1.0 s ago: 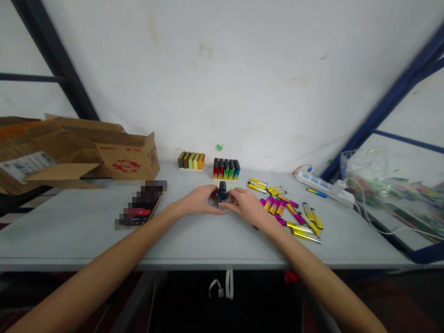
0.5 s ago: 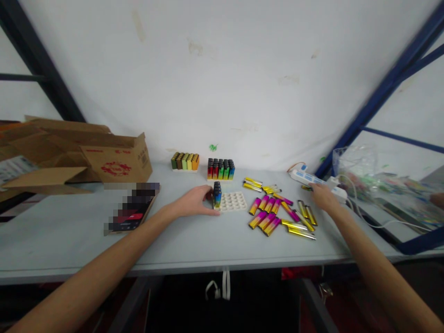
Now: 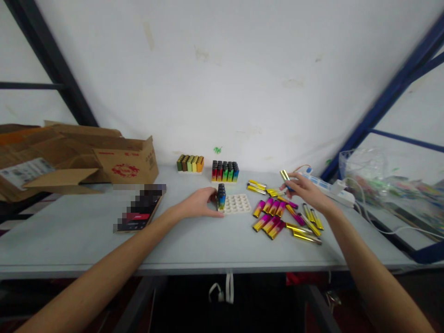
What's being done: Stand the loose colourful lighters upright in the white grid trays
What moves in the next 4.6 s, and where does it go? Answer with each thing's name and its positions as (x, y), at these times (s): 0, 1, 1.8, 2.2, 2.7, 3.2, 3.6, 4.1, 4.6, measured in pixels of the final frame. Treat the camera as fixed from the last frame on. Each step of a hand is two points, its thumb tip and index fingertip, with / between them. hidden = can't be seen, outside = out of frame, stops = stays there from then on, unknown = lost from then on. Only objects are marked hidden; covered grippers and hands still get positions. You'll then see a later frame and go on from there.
blue gradient lighter: (287, 179) (241, 190) (237, 192) (228, 199) (222, 204) stops
gold and silver lighter: (317, 219) (317, 219) (317, 219) (317, 219) (317, 219) (317, 219) (317, 219) (314, 218) (305, 206)
gold and silver lighter: (299, 229) (299, 229) (299, 229) (299, 229) (299, 229) (299, 229) (299, 229) (298, 229) (288, 216)
right hand: (287, 182)/(283, 180) (240, 179)/(239, 195) (239, 183)/(232, 187) (228, 195)/(229, 192) (224, 203)/(226, 201) (219, 208)/(226, 208) (263, 203)/(263, 205) (299, 233)/(297, 211) (283, 217)/(279, 201)

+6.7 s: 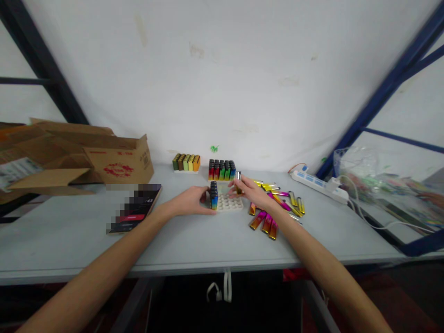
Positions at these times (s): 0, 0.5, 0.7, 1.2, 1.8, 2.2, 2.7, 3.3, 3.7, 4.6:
gold and silver lighter: (239, 183) (241, 190) (240, 190) (230, 190) (221, 191) stops
gold and silver lighter: hidden hidden hidden hidden hidden hidden (270, 188) (268, 187) (268, 186) (246, 183)
right hand: (234, 181)/(231, 184) (237, 178)/(243, 193) (237, 180)/(241, 194) (229, 184)/(228, 183) (221, 190)/(218, 186) (236, 189)/(231, 185) (283, 186)/(281, 185) (263, 184)/(275, 186) (266, 185)/(272, 177) (243, 174)/(240, 184)

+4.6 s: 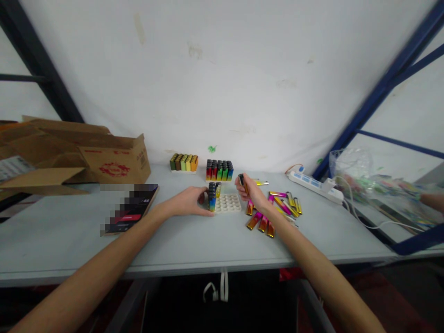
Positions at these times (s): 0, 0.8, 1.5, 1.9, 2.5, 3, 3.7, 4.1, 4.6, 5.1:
gold and silver lighter: (243, 183) (236, 186) (220, 193) stops
gold and silver lighter: (261, 183) (261, 183) (261, 183) (261, 183) (260, 183) (255, 175) (250, 183) (246, 186) (246, 184) (228, 195)
right hand: (241, 174)/(237, 184) (235, 178)/(230, 184) (220, 190)/(224, 194) (223, 190)/(224, 191) (261, 186)/(262, 185) (258, 169)/(256, 173) (245, 175)/(245, 177) (245, 176)/(247, 190) (246, 174)/(242, 186) (227, 189)/(229, 189)

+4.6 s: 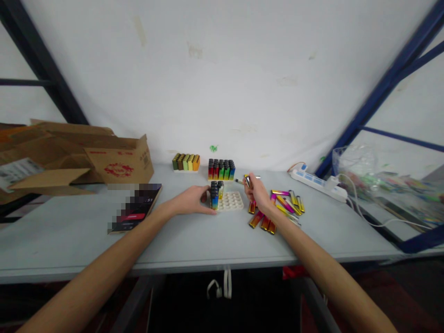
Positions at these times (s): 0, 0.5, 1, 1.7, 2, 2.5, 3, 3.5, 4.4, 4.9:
gold and silver lighter: (248, 183) (231, 194) (222, 195) stops
gold and silver lighter: (240, 181) (240, 181) (240, 181) (245, 182) (243, 183) (244, 173) (242, 182) (246, 184) (243, 188) (235, 191)
right hand: (248, 172)/(244, 185) (229, 188)/(231, 188) (222, 194)/(224, 192) (248, 184)/(247, 182) (244, 185)/(245, 184) (244, 180)/(242, 174) (238, 184)/(241, 183) (238, 178)/(244, 190) (237, 183)/(247, 193) (230, 187)/(236, 193)

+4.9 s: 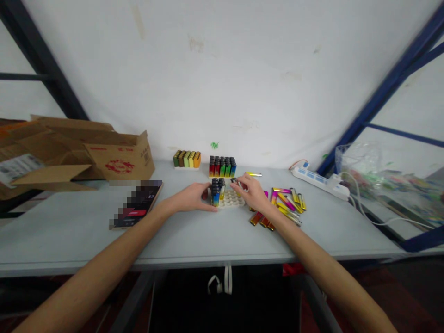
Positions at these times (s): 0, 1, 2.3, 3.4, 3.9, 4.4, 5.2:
gold and silver lighter: (237, 188) (222, 194) (222, 194) (222, 194) (222, 194) (222, 194) hidden
gold and silver lighter: (254, 174) (254, 174) (252, 173) (242, 186) (240, 183) (225, 196) (222, 199)
right hand: (231, 185)/(237, 190) (221, 198)/(225, 197) (250, 173)/(252, 169) (239, 178)/(244, 191) (240, 175)/(234, 181) (227, 190)/(230, 194) (236, 190)/(238, 191)

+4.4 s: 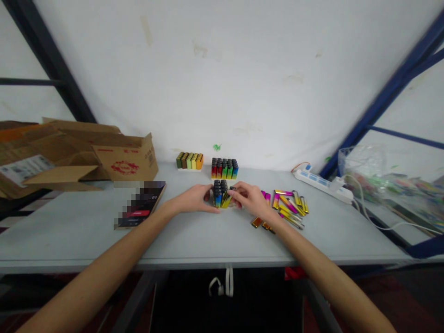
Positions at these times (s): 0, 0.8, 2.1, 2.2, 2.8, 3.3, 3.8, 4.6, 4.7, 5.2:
gold and silver lighter: (297, 198) (297, 198) (276, 168) (271, 162) (254, 180) (241, 185) (229, 189) stops
gold and silver lighter: (305, 204) (305, 204) (305, 204) (305, 204) (305, 204) (305, 204) (305, 204) (305, 203) (305, 198) (267, 170)
right hand: (230, 192)/(232, 195) (238, 192)/(240, 193) (271, 167)/(269, 162) (264, 159)/(263, 158) (248, 175)/(253, 186) (238, 179)/(236, 185) (230, 190)/(229, 190) (301, 201)/(304, 201) (298, 198)/(299, 200) (258, 166)/(264, 180)

